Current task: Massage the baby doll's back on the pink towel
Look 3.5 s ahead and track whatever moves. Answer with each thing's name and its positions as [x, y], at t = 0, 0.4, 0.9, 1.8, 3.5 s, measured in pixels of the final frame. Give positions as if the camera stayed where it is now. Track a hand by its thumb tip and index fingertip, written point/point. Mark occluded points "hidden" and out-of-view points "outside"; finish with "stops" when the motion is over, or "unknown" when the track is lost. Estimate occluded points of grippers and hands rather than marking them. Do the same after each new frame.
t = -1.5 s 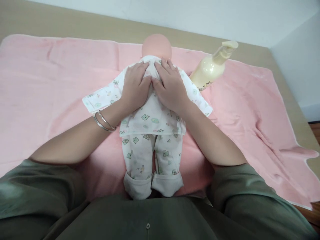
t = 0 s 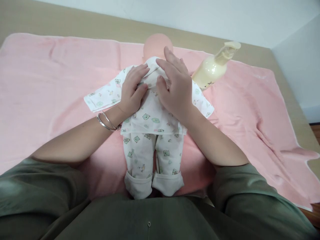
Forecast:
left hand: [146, 82]/[152, 69] [146, 83]/[151, 70] [143, 86]/[148, 71] [146, 82]/[152, 72] [196, 36]/[200, 35]
right hand: [163, 79]/[151, 61] [160, 78]/[153, 61] [157, 78]/[146, 58] [156, 83]/[150, 70] [207, 27]/[210, 54]

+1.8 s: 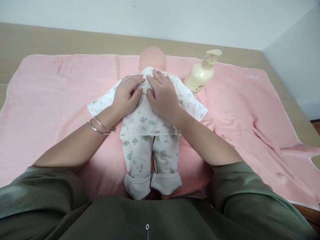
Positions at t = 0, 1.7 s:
left hand: [142, 89]/[147, 79] [184, 47]/[186, 46]
right hand: [151, 89]/[145, 78] [190, 40]/[195, 61]

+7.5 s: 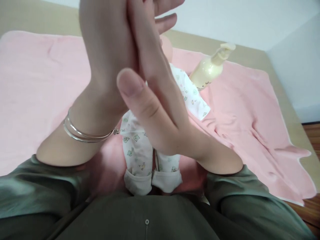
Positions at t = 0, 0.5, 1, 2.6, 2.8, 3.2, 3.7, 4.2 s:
baby doll in white patterned pajamas: [142, 137] [142, 137] [142, 137] [156, 118] stops

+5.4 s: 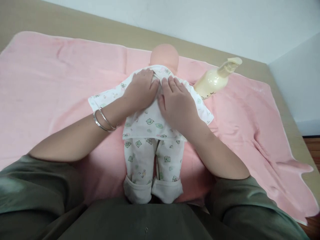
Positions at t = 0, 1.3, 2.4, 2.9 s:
right hand: [161, 92]/[161, 77] [164, 88]/[168, 75] [163, 84]/[165, 72] [162, 83]/[166, 71]

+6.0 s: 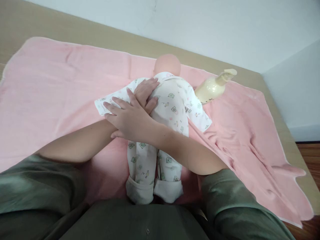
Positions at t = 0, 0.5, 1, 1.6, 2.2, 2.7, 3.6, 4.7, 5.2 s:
left hand: [158, 99]/[161, 83] [159, 98]/[160, 82] [167, 83]/[169, 84] [163, 92]/[162, 81] [163, 93]/[160, 79] [162, 86]/[161, 85] [161, 90]/[163, 83] [162, 92]/[163, 85] [163, 91]/[160, 84]
right hand: [111, 135]/[106, 119] [110, 134]/[102, 118] [177, 79]/[163, 70] [170, 89]/[177, 77] [169, 89]/[175, 78] [166, 92]/[169, 80] [167, 88]/[175, 75] [164, 89]/[168, 79] [170, 89]/[171, 78]

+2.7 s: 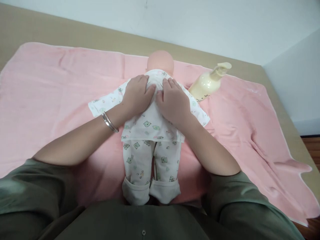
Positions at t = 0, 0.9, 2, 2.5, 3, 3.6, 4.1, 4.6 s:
left hand: [155, 84]/[155, 84] [154, 88]/[157, 81] [155, 91]/[156, 83] [157, 89]/[154, 83] unknown
right hand: [160, 90]/[163, 78] [161, 86]/[169, 73] [158, 87]/[162, 76] [164, 87]/[166, 75] [161, 89]/[161, 78] [157, 94]/[159, 79] [157, 94]/[161, 80] [161, 86]/[161, 72]

